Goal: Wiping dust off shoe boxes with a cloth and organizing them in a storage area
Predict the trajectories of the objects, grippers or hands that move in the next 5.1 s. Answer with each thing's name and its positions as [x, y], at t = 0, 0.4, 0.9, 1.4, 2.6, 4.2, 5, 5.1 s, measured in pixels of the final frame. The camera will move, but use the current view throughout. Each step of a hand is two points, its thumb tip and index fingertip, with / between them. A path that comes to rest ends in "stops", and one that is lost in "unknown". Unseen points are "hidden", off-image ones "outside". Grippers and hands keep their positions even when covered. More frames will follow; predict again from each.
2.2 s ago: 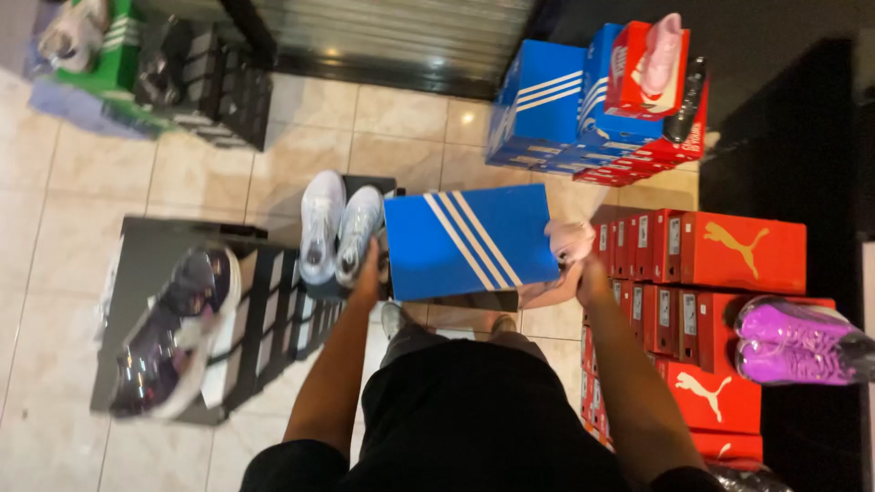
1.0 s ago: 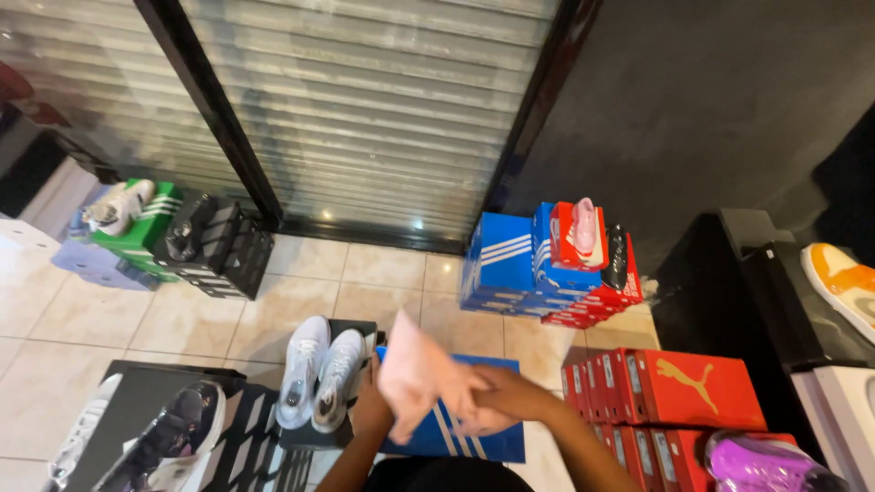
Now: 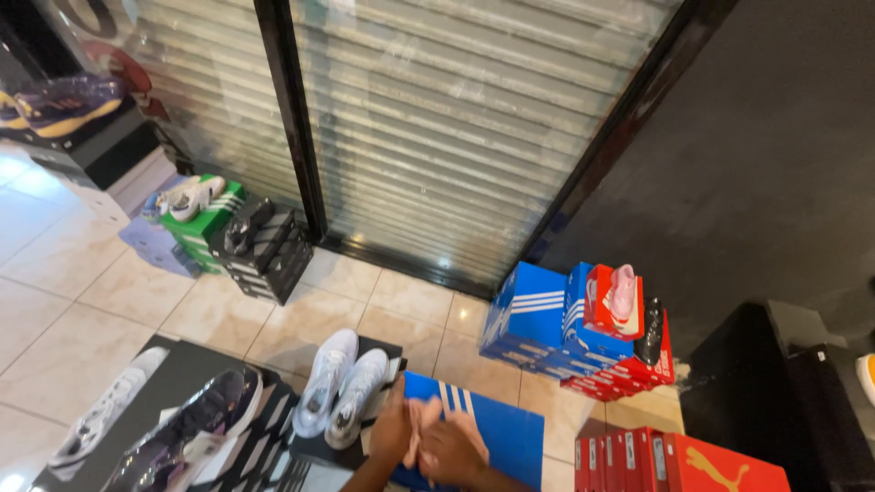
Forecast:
blue Adidas shoe box: [472, 433] [459, 438] [458, 440] [473, 439] [462, 444] [455, 443] [458, 428] [457, 426]
pink cloth: [440, 430] [475, 394] [483, 406] [444, 421] [475, 465] outside [421, 431] [393, 399]
left hand: [410, 408]/[402, 377] [403, 403]/[395, 378] [396, 419]/[403, 378] [405, 411]/[405, 383] [402, 408]/[401, 380] [396, 411]/[396, 382] [411, 440]/[411, 427] [385, 416]/[383, 407]
right hand: [419, 455]/[422, 453] [464, 385]/[466, 374] [467, 386]/[466, 395] [411, 459]/[409, 441] outside/[430, 470] outside/[487, 491] [461, 440]/[466, 430] [475, 440]/[495, 418]

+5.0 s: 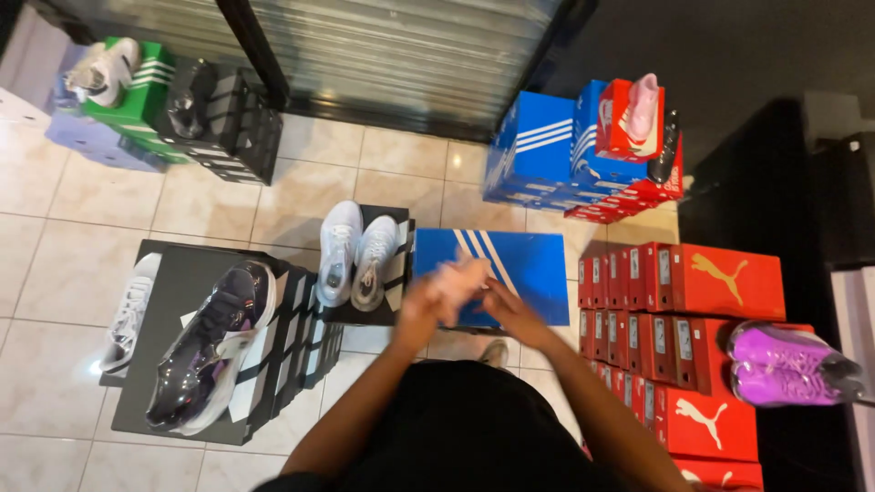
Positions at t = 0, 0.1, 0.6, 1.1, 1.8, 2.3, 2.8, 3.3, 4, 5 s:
blue Adidas shoe box: [491, 277] [488, 276] [484, 282] [499, 279] [501, 241] [512, 242] [510, 242] [504, 238] [492, 266] [517, 288]
pink cloth: [455, 287] [420, 262] [399, 243] [394, 290] [517, 201] [567, 198] [554, 196] [549, 218] [506, 286] [431, 349]
left hand: [447, 297]/[445, 285] [416, 279]/[411, 271] [403, 264]/[400, 266] [389, 272]/[390, 288] [568, 233]/[556, 215] [588, 238]/[598, 205] [577, 219]/[568, 189] [582, 237]/[571, 209] [503, 296]/[508, 265] [451, 314]/[430, 279]
right hand: [497, 289]/[497, 277] [508, 286]/[525, 262] [519, 285]/[545, 258] [585, 256]/[575, 251] [567, 244]/[578, 218] [573, 250]/[582, 219] [574, 254]/[579, 228] [568, 257]/[574, 232] [560, 280]/[565, 263] [580, 323]/[592, 315]

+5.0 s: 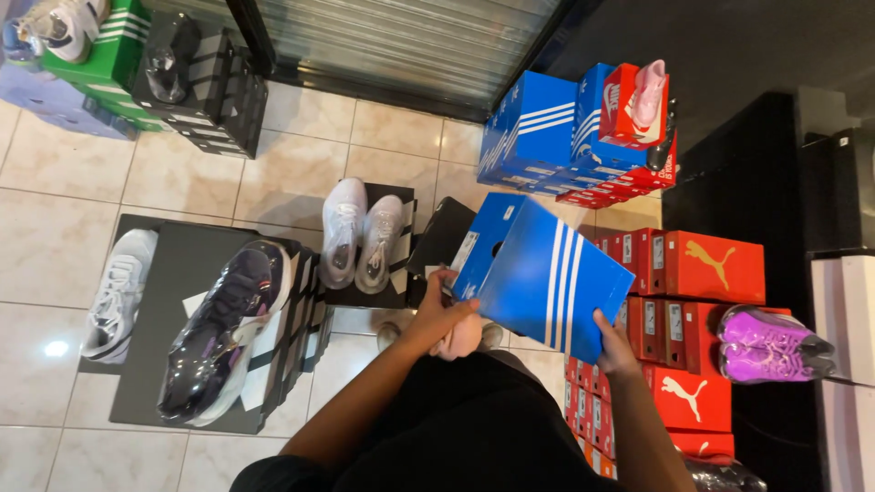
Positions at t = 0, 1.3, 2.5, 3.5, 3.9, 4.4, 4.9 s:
blue Adidas shoe box: [543, 276] [651, 187] [573, 87] [583, 97] stops
pink cloth: [459, 336] [570, 291] [541, 149] [581, 289] [598, 482] outside outside
left hand: [481, 301]/[455, 266] [569, 253]/[536, 239] [547, 123]/[527, 122] [626, 307]/[609, 297] outside outside outside
right hand: [595, 310]/[603, 301] [663, 226]/[663, 203] [579, 140]/[559, 149] [578, 273]/[555, 279] [580, 459]/[561, 472] outside outside

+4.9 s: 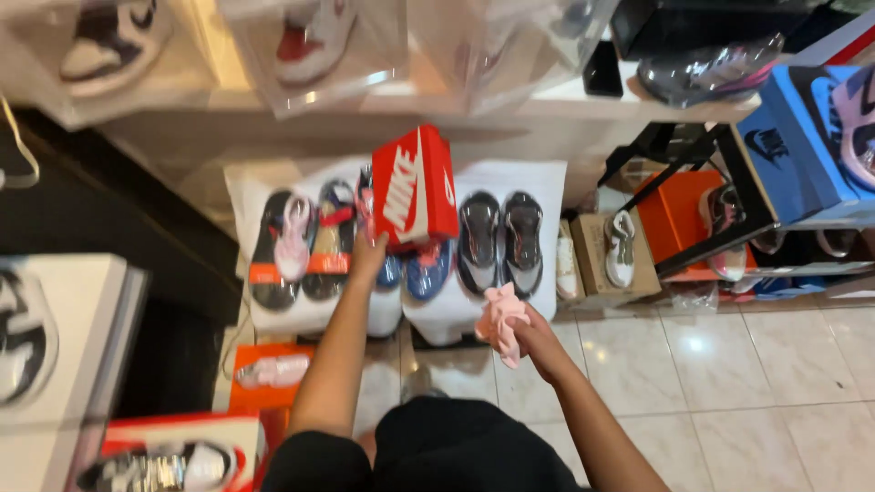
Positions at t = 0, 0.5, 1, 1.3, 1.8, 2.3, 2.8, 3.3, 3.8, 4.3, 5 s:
pink cloth: [502, 323] [451, 223] [570, 418] outside outside outside outside outside outside outside outside
red Nike shoe box: [414, 189] [407, 183] [552, 326] outside outside outside outside outside outside outside outside
left hand: [388, 231]/[370, 227] [393, 232]/[373, 225] [484, 351]/[496, 308] outside/[632, 455] outside outside outside outside outside outside outside
right hand: [506, 314]/[503, 308] [441, 224]/[448, 211] [566, 434]/[570, 403] outside outside outside outside outside outside outside outside

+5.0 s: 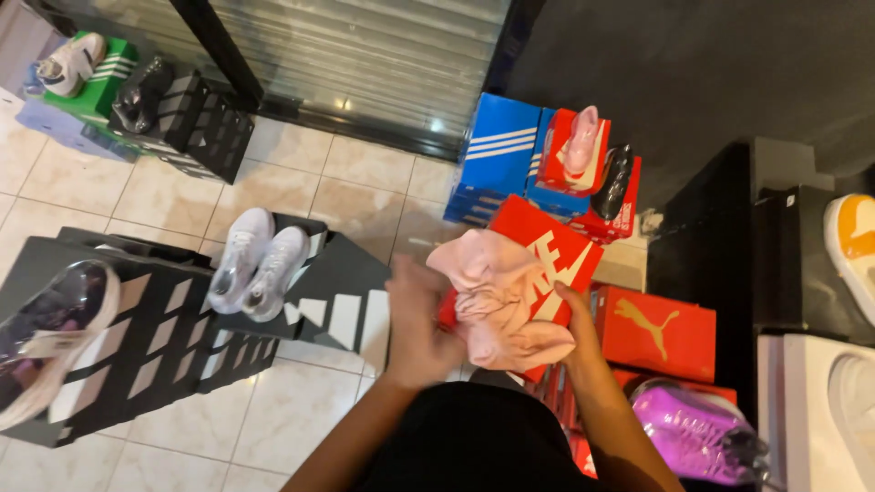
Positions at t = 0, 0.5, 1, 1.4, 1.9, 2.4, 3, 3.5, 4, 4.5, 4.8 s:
pink cloth: [492, 301] [521, 202] [479, 213] [485, 179] [487, 138] [499, 119] [481, 118] [465, 127] [561, 202] [526, 180] [524, 187]
red Nike shoe box: [526, 280] [591, 258] [521, 253] [527, 132] [525, 88] [543, 30] [519, 64] [511, 54] [532, 78] [527, 91] [525, 101]
left hand: [476, 327]/[441, 271] [526, 231]/[518, 210] [480, 220]/[459, 195] [492, 189]/[475, 172] [496, 145]/[480, 129] [484, 117]/[482, 120] [463, 109]/[451, 105] [456, 108]/[451, 99] [505, 143]/[502, 127] [507, 156]/[508, 130] [506, 162]/[506, 136]
right hand: [562, 284]/[560, 277] [614, 253]/[613, 239] [544, 253]/[548, 239] [539, 154]/[548, 155] [523, 135]/[540, 137] [498, 134]/[507, 89] [474, 134]/[481, 121] [463, 138]/[468, 130] [563, 200]/[560, 206] [532, 176]/[538, 158] [529, 180]/[536, 162]

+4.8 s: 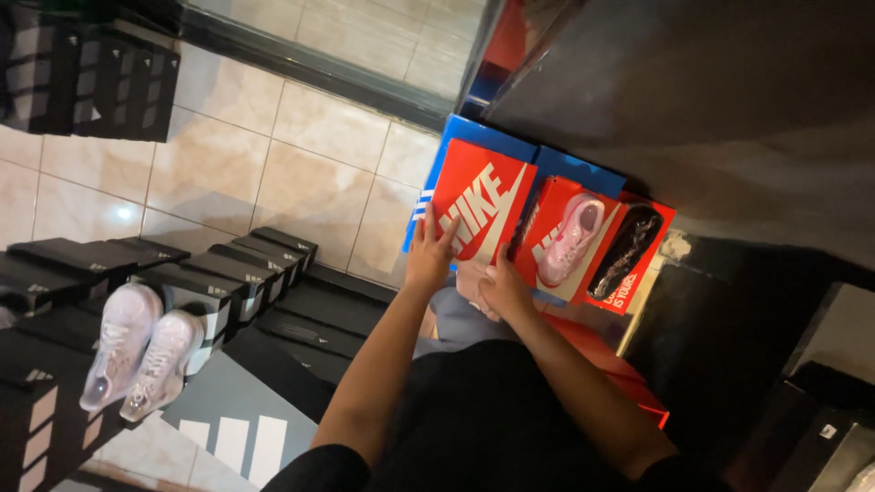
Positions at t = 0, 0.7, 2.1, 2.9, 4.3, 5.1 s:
pink cloth: [474, 286] [375, 377] outside outside outside outside
red Nike shoe box: [477, 205] [437, 283] hidden hidden hidden hidden
black Adidas shoe box: [226, 437] [242, 435] [227, 490] stops
left hand: [455, 249]/[460, 215] [296, 436]/[265, 439] outside outside outside outside
right hand: [481, 281]/[503, 243] [358, 373]/[349, 362] outside outside outside outside

